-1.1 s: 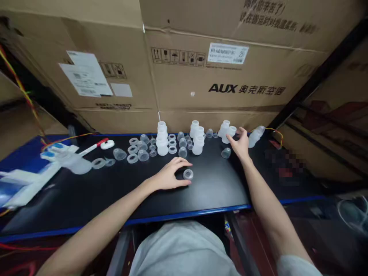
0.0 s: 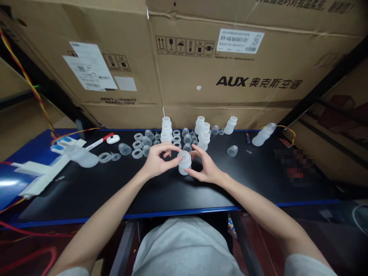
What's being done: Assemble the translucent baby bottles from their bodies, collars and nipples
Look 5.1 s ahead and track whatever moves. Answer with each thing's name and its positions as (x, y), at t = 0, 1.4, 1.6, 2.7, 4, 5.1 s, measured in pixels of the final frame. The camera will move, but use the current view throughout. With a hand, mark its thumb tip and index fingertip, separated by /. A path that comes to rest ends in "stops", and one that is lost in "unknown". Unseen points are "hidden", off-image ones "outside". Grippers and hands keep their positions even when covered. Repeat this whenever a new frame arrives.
translucent bottle body: (185, 166) (185, 163) (187, 167) (185, 156) (184, 161) (264, 141)
translucent collar with nipple: (184, 157) (194, 151) (197, 156) (195, 148) (200, 158) (273, 129)
clear dome cap: (232, 151) (232, 151) (232, 151) (232, 149) (206, 157) (275, 127)
left hand: (182, 158)/(182, 152) (191, 165)/(191, 152) (193, 169)/(194, 155) (190, 161)/(184, 146) (191, 166)/(190, 155) (200, 184)/(203, 171)
right hand: (186, 171)/(192, 145) (203, 157)/(206, 137) (202, 158)/(209, 135) (216, 146)/(215, 142) (206, 164)/(204, 153) (270, 128)/(272, 128)

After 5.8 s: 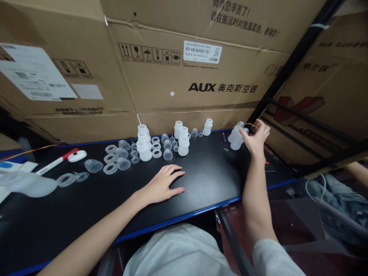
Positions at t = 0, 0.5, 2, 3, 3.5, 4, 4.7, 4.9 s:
clear silicone nipple: (200, 134) (201, 134) (172, 166) (167, 171) (172, 171) (171, 174) stops
translucent collar ring: hidden hidden hidden (192, 139) (174, 162) (172, 169) (171, 173) (171, 173)
left hand: (183, 189)/(186, 174) (183, 189)/(186, 175) (175, 169)/(177, 168) (171, 165)/(171, 166) (174, 175)/(174, 170) (169, 175)/(170, 161) (172, 178)/(170, 169) (173, 177)/(172, 169)

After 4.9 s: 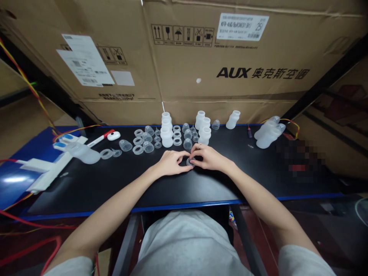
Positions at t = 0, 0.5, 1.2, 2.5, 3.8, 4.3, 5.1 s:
clear dome cap: (216, 124) (216, 124) (216, 124) (216, 124) (215, 126) (217, 124) (191, 140)
left hand: (192, 166)/(190, 158) (192, 166)/(192, 159) (194, 167)/(192, 162) (193, 166)/(192, 159) (193, 160)/(194, 156) (193, 158)/(193, 158) (192, 157)/(189, 157)
right hand: (191, 162)/(189, 162) (192, 160)/(190, 161) (192, 158)/(192, 162) (192, 159)/(190, 159) (217, 133)/(217, 122) (214, 131)/(215, 121) (198, 151)/(188, 140)

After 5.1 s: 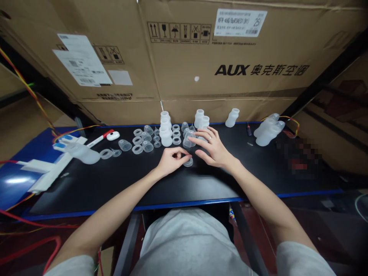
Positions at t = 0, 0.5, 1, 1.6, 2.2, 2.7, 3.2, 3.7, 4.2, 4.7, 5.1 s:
clear dome cap: (189, 139) (189, 144) (189, 146) (189, 155) (188, 158) (189, 159) (189, 160) (189, 159) (187, 152) (186, 158) (185, 154)
left hand: (191, 155)/(189, 156) (191, 156)/(188, 157) (189, 155)/(185, 144) (188, 161)/(186, 153) (188, 165)/(186, 157) (188, 166)/(187, 158) (189, 166)/(187, 158) (190, 165)/(188, 158) (190, 157)/(189, 154) (191, 163)/(193, 161) (189, 159)/(190, 158)
right hand: (196, 150)/(187, 139) (195, 151)/(187, 145) (196, 153)/(188, 149) (191, 156)/(188, 149) (191, 161)/(187, 155) (191, 162)/(187, 156) (191, 163)/(187, 156) (192, 163)/(187, 157) (192, 164)/(185, 149) (188, 158)/(186, 155) (188, 155)/(185, 150)

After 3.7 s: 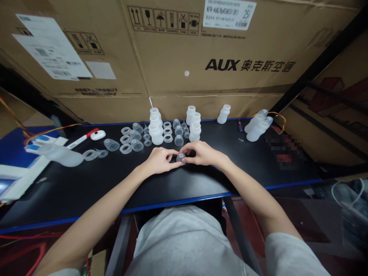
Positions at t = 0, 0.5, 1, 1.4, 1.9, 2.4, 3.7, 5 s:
clear silicone nipple: (181, 159) (181, 153) (181, 157) (180, 154) (183, 159) (182, 156) (170, 138) (158, 134)
translucent collar ring: (181, 161) (182, 155) (183, 158) (183, 154) (186, 160) (186, 157) (172, 138) (164, 135)
clear dome cap: (181, 157) (179, 150) (178, 156) (177, 152) (178, 158) (178, 154) (167, 136) (156, 133)
translucent bottle body: (224, 114) (224, 114) (224, 114) (224, 114) (224, 114) (224, 114) (222, 108) (183, 141)
left hand: (183, 163)/(180, 156) (181, 155)/(181, 152) (183, 161)/(185, 159) (181, 157)/(182, 156) (184, 166)/(185, 162) (184, 162)/(184, 159) (165, 136)/(173, 136) (162, 139)/(163, 131)
right hand: (184, 160)/(179, 155) (183, 162)/(177, 147) (180, 156)/(178, 153) (179, 152)/(176, 148) (180, 160)/(176, 150) (183, 154)/(176, 146) (213, 120)/(214, 112) (193, 130)/(191, 143)

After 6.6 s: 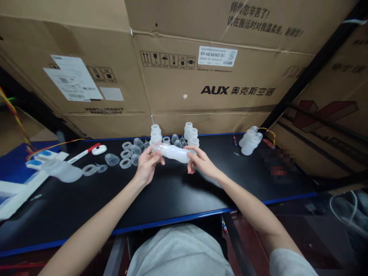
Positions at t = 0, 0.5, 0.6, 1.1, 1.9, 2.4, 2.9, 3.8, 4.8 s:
translucent collar ring: (164, 150) (168, 155) (168, 155) (204, 141) (232, 129) stops
clear dome cap: (156, 148) (162, 151) (163, 151) (209, 138) (234, 126) stops
translucent bottle body: (178, 154) (180, 166) (178, 166) (191, 151) (227, 137) stops
clear silicone nipple: (185, 150) (185, 150) (185, 150) (185, 150) (185, 150) (185, 150) (185, 150) (185, 150) (178, 170)
left hand: (161, 152)/(162, 147) (163, 153)/(165, 155) (163, 153)/(166, 155) (169, 157)/(174, 152) (172, 164)/(172, 160) (176, 166)/(177, 160) (178, 160)/(176, 147) (171, 158)/(171, 158) (170, 162)/(163, 152)
right hand: (187, 153)/(182, 150) (178, 171)/(181, 174) (178, 172)/(181, 175) (190, 160)/(189, 147) (223, 140)/(233, 133) (191, 154)/(199, 148) (196, 151)/(201, 153) (188, 151)/(190, 149) (179, 174)/(180, 172)

